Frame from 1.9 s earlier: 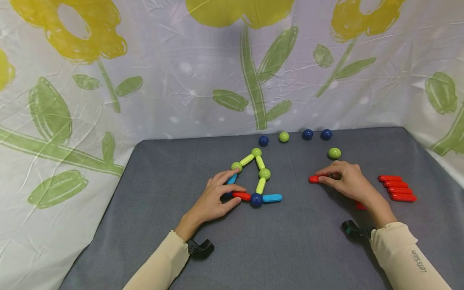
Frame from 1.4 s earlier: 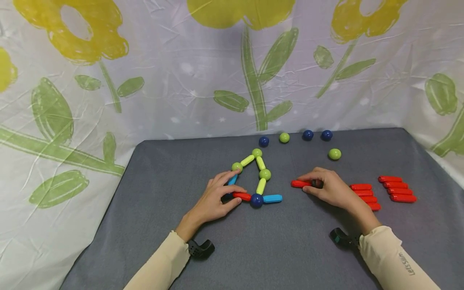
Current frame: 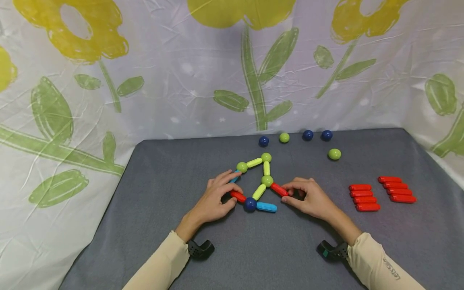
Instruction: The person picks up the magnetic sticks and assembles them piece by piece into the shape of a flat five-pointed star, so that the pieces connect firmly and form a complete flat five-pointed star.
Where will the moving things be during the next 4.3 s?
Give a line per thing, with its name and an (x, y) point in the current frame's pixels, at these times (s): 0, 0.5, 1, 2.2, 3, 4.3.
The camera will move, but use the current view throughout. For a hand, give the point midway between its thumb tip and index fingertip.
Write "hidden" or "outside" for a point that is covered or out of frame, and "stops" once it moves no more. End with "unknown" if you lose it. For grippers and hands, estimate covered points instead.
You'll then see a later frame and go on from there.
red magnetic stick: (279, 190) (276, 193) (268, 198) (267, 199) (268, 196) (266, 191)
green magnetic ball: (334, 154) (334, 154) (334, 154) (334, 154) (333, 154) (305, 165)
left hand: (234, 196) (246, 201) (251, 208) (240, 201) (240, 203) (239, 199)
right hand: (275, 195) (273, 199) (267, 205) (272, 193) (319, 153) (295, 164)

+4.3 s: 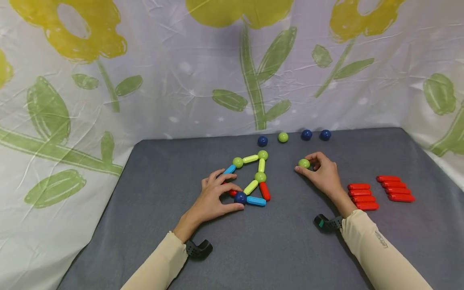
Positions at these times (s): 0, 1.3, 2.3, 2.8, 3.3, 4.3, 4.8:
red magnetic stick: (265, 191) (264, 189) (261, 188) (264, 196) (265, 196) (257, 187) (254, 190)
green magnetic ball: (304, 164) (275, 199) (267, 202) (267, 211) (267, 210) (258, 202) (254, 204)
left hand: (238, 198) (238, 197) (236, 192) (239, 198) (241, 198) (234, 188) (236, 186)
right hand: (294, 163) (267, 200) (263, 195) (258, 194) (258, 197) (257, 197) (255, 202)

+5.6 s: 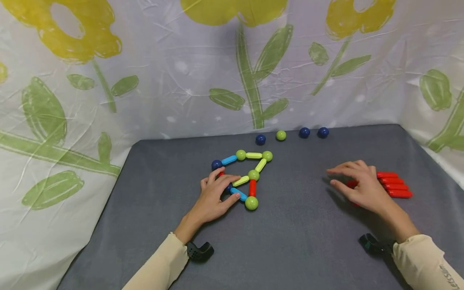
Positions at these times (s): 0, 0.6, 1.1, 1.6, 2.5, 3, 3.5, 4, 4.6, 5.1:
magnetic stick and ball assembly: (241, 175) (242, 175) (241, 175) (242, 175) (239, 183) (239, 184) (243, 187) (241, 187) stops
red magnetic stick: (252, 188) (252, 188) (252, 188) (252, 189) (246, 197) (247, 199) (249, 203) (247, 202) stops
green magnetic ball: (251, 203) (251, 203) (252, 203) (251, 203) (242, 212) (244, 214) (244, 219) (242, 217) stops
red magnetic stick: (353, 184) (352, 182) (331, 179) (300, 181) (283, 187) (272, 192) (268, 193) (266, 192) stops
right hand: (321, 178) (337, 177) (318, 175) (288, 177) (273, 188) (262, 193) (259, 195) (260, 194) (271, 191) (322, 182)

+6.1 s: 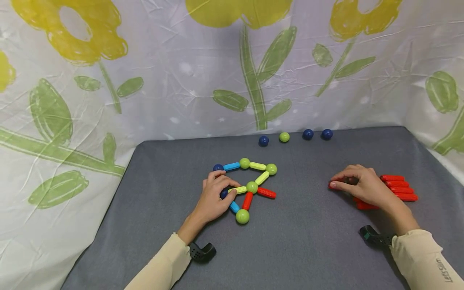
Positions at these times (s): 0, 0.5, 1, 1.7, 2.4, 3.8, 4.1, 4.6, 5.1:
red magnetic stick: (339, 185) (335, 186) (298, 185) (288, 183) (281, 184) (275, 182) stops
right hand: (324, 184) (322, 186) (286, 185) (281, 184) (275, 185) (309, 151) (320, 140) (318, 131) (315, 134)

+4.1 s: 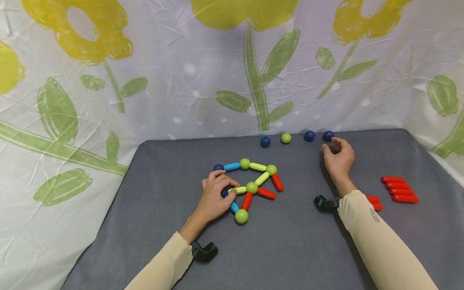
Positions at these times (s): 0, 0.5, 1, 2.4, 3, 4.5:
magnetic stick and ball assembly: (246, 186) (246, 186) (246, 187) (246, 186) (244, 185) (240, 194)
green magnetic ball: (241, 216) (241, 216) (242, 217) (242, 216) (241, 214) (232, 228)
red magnetic stick: (266, 193) (266, 194) (266, 194) (266, 193) (265, 191) (258, 200)
red magnetic stick: (277, 183) (277, 183) (277, 183) (278, 183) (275, 180) (268, 189)
dark blue magnetic ball: (328, 136) (328, 136) (325, 140) (303, 167) (294, 185) (274, 202)
left hand: (232, 188) (231, 188) (231, 188) (232, 188) (232, 186) (250, 200)
right hand: (321, 142) (320, 133) (316, 135) (292, 166) (285, 184) (267, 204)

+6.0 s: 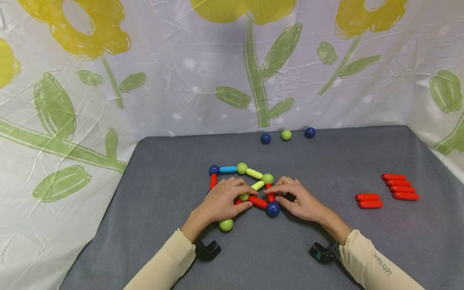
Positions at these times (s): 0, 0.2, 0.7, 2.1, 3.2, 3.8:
magnetic stick and ball assembly: (241, 193) (240, 191) (240, 190) (246, 179) (243, 179) (242, 179)
green magnetic ball: (225, 224) (226, 222) (218, 217) (214, 183) (212, 181) (210, 180)
red magnetic stick: (257, 202) (257, 199) (254, 204) (247, 193) (242, 192) (240, 192)
red magnetic stick: (270, 193) (269, 190) (269, 199) (262, 198) (257, 199) (254, 200)
dark blue magnetic ball: (273, 209) (272, 206) (266, 215) (250, 208) (244, 208) (241, 209)
left hand: (249, 197) (245, 192) (243, 193) (242, 179) (239, 181) (237, 181)
right hand: (264, 194) (265, 191) (267, 182) (268, 185) (317, 186) (355, 197)

